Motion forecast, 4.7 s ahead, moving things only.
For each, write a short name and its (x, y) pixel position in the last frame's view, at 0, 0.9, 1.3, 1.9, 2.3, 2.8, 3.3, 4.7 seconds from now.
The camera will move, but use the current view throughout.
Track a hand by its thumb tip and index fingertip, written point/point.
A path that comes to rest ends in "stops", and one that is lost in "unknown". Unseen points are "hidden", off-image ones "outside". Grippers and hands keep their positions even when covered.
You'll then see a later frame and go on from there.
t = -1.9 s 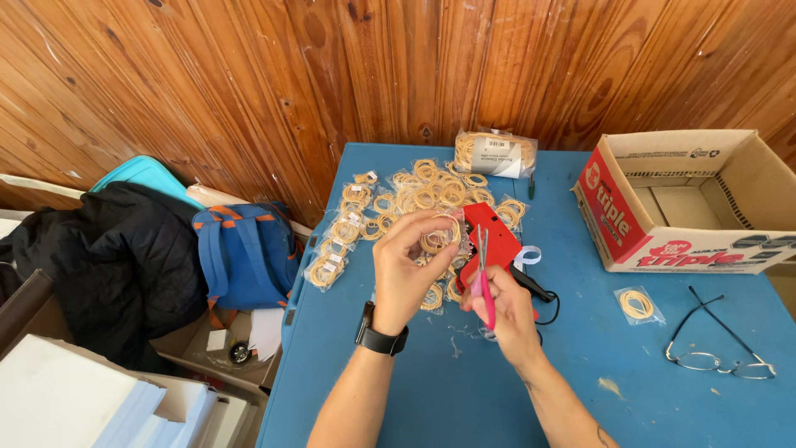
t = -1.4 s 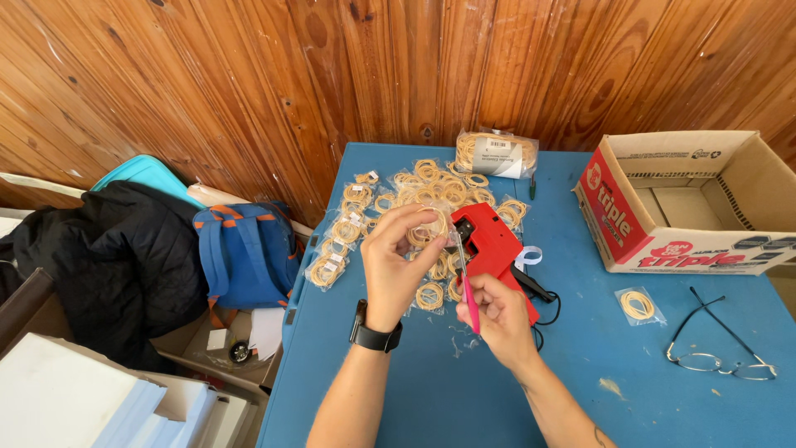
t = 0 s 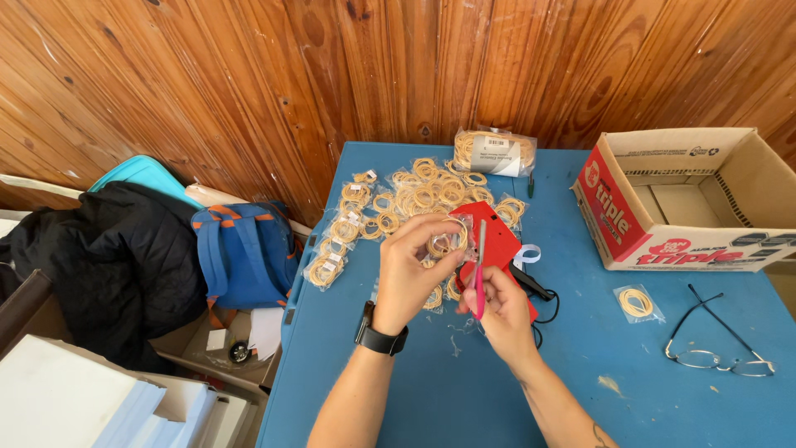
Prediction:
small packet of rubber bands: (448, 239) (440, 247) (454, 250) (461, 261) (432, 233) (435, 235) (435, 237) (459, 257)
left hand: (463, 251)/(460, 229) (439, 256)/(428, 202) (449, 259)/(450, 225) (462, 270)/(466, 239) (430, 242)/(424, 210) (432, 244)/(427, 215) (432, 245)/(428, 214) (458, 264)/(462, 236)
right hand: (466, 290)/(464, 288) (480, 299)/(461, 280) (474, 296)/(462, 287) (476, 284)/(474, 284) (467, 299)/(464, 291) (460, 302)/(460, 295) (461, 300)/(461, 297) (473, 288)/(466, 286)

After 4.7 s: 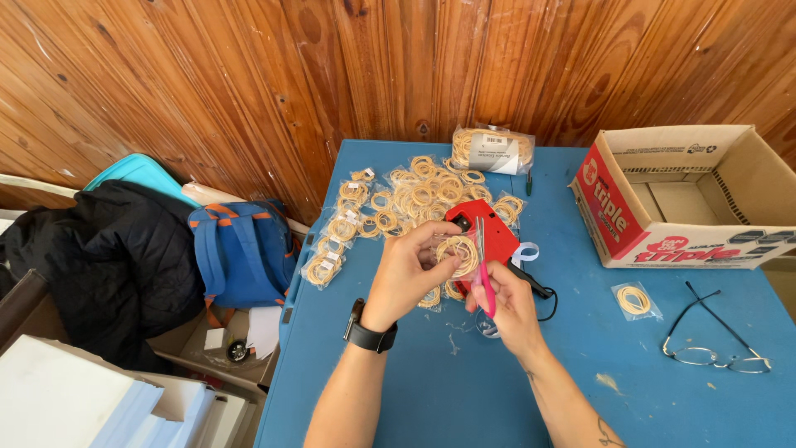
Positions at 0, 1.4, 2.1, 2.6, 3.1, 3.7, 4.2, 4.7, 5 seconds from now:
pink-handled scissors: (484, 274) (497, 278) (580, 276) (576, 289) (570, 306) stops
red price label gun: (493, 238) (493, 238) (493, 238) (493, 238) (486, 252) (465, 285) (454, 275) (514, 256) (627, 237)
small packet of rubber bands: (458, 255) (478, 359) (478, 359) (480, 365) (478, 364) (385, 210) (396, 209) (382, 215) (318, 232)
left hand: (457, 263)/(460, 234) (479, 277)/(476, 225) (382, 221)/(381, 215) (487, 361)/(470, 333) (474, 353)/(483, 320) (372, 218)/(384, 201) (395, 221)/(417, 209) (363, 211)/(382, 198) (324, 229)/(298, 204)
right hand: (472, 286)/(464, 284) (530, 302)/(475, 310) (582, 289)/(589, 268) (526, 282)/(537, 268) (494, 287)/(516, 261) (479, 281)/(490, 306) (449, 302)/(462, 282) (483, 285)/(505, 259) (593, 274)/(580, 257)

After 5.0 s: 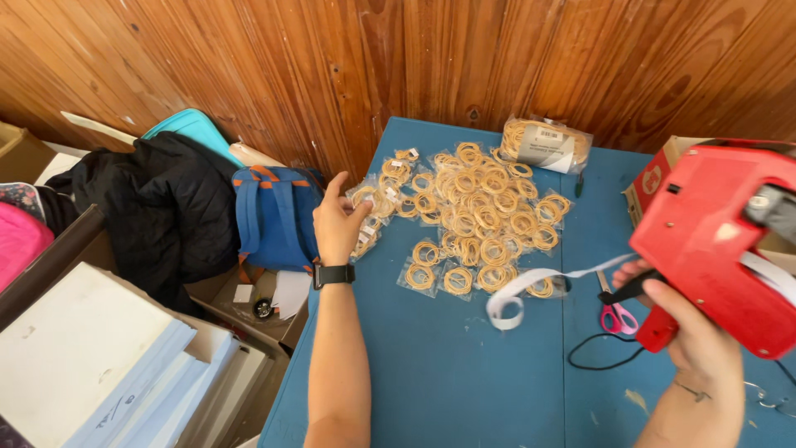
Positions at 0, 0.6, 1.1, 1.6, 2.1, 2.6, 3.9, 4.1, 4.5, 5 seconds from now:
red price label gun: (721, 243) (702, 238) (696, 237) (692, 238) (654, 233) (506, 275) (505, 283) stops
small packet of rubber bands: (366, 202) (387, 203) stops
small packet of rubber bands: (425, 253) (425, 253) (428, 241) (447, 216) (455, 204) (477, 213) (498, 236) (481, 224) (486, 229) (480, 225)
left hand: (368, 201)/(346, 172) (396, 217)/(386, 197) (432, 230)/(433, 220) (441, 203)/(437, 205) (452, 208)/(440, 189) (488, 225)/(463, 175) (499, 243)/(500, 213) (483, 231)/(479, 194) (489, 238)/(485, 196) (487, 236)/(482, 194)
right hand: (649, 283)/(635, 264) (638, 279)/(623, 266) (630, 282)/(617, 264) (628, 281)/(613, 265) (589, 281)/(580, 261) (515, 312)/(529, 277) (528, 242)/(523, 261) (616, 197)/(604, 202) (508, 222)/(504, 217) (562, 216)/(566, 235)

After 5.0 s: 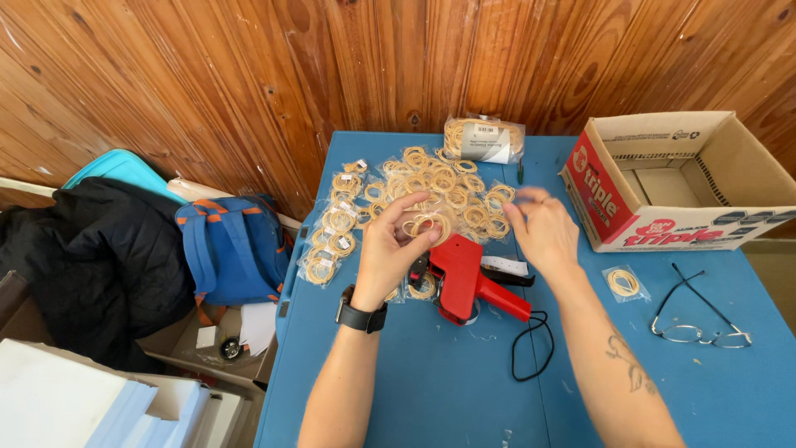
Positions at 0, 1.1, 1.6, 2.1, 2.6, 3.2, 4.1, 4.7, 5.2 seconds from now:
red price label gun: (460, 275) (454, 264) (510, 250) (474, 255) (469, 267) (506, 263) stops
small packet of rubber bands: (429, 227) (388, 204) (395, 197) (407, 199) (398, 199) (305, 198) (329, 220) stops
small packet of rubber bands: (362, 217) (362, 217) (362, 217) (362, 217) (362, 217) (362, 217) (377, 220) (383, 222) (383, 199)
left hand: (438, 236)/(427, 196) (393, 214)/(385, 190) (387, 203)/(396, 185) (390, 202)/(406, 186) (375, 200)/(393, 196) (312, 197)/(313, 195) (375, 210)/(365, 193) (396, 236)/(379, 206) (384, 199)/(385, 194)
right hand: (505, 206)/(512, 223) (483, 304)/(485, 269) (476, 291)/(469, 272) (458, 296)/(465, 275) (465, 310)/(463, 294) (490, 308)/(473, 301) stops

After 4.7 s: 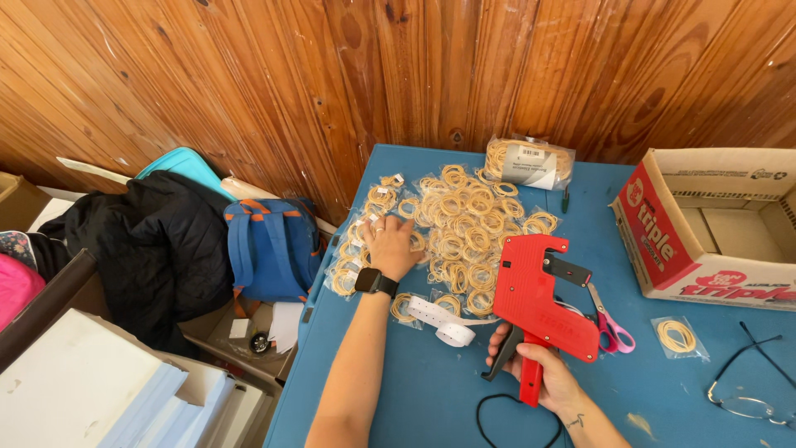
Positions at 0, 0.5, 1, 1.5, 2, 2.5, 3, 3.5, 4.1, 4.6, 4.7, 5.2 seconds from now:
red price label gun: (537, 295) (538, 296) (536, 296) (480, 317) (473, 320) stops
small packet of rubber bands: (414, 240) (414, 218) (445, 225) (461, 248) (464, 241) (450, 234) (467, 242) (461, 238) (467, 244) (464, 238) (459, 231) (486, 251)
left hand: (426, 255)/(413, 223) (416, 217)/(418, 213) (448, 220)/(425, 195) (467, 247)/(459, 227) (471, 247)/(451, 209) (457, 236)/(435, 206) (471, 247)/(453, 215) (463, 241)/(446, 210) (470, 250)/(455, 217) (463, 244)/(451, 213) (458, 237)/(446, 208) (478, 255)/(476, 228)
right hand: (515, 342)/(499, 331) (514, 343)/(499, 332) (520, 342)/(500, 328) (503, 358)/(511, 322) (480, 246)/(476, 261) (549, 227)/(538, 249) (485, 242)/(483, 259) (477, 266)/(469, 257) (505, 230)/(491, 224) (534, 246)/(541, 210) (510, 293)/(513, 270) (503, 230)/(497, 252)

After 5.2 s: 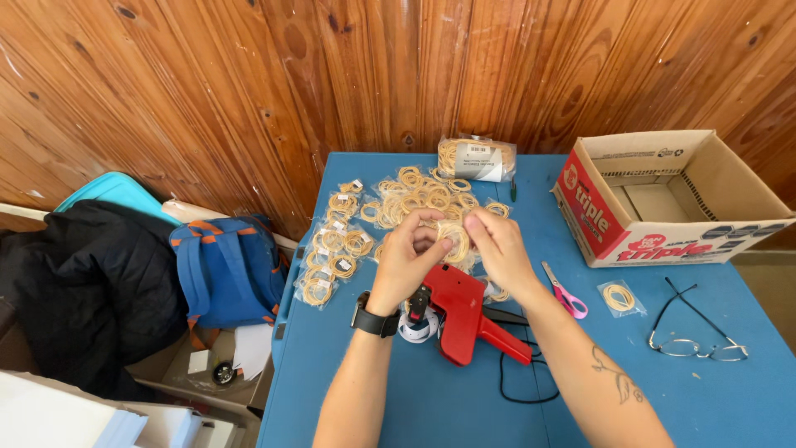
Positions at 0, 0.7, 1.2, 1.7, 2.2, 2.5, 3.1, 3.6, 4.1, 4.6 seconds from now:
red price label gun: (456, 307) (454, 304) (453, 291) (505, 268) (498, 275) (482, 273) (588, 227) (607, 222) (576, 230) (487, 276)
small packet of rubber bands: (453, 240) (435, 224) (401, 213) (418, 211) (428, 218) (422, 225) (333, 171) (343, 197) stops
left hand: (448, 243)/(443, 219) (439, 231)/(429, 204) (406, 214)/(405, 196) (404, 210)/(418, 194) (421, 215)/(441, 206) (423, 215)/(442, 208) (331, 171)/(325, 164) (338, 194)/(320, 178) (387, 256)/(377, 236) (361, 245)/(369, 228)
right hand: (467, 217)/(463, 240) (483, 338)/(480, 295) (479, 326)/(483, 302) (487, 308)/(478, 288) (483, 306)/(489, 292) (481, 315)/(487, 303) (553, 272)/(544, 257) (567, 268)/(557, 247) (551, 275)/(548, 257) (512, 311)/(516, 277)

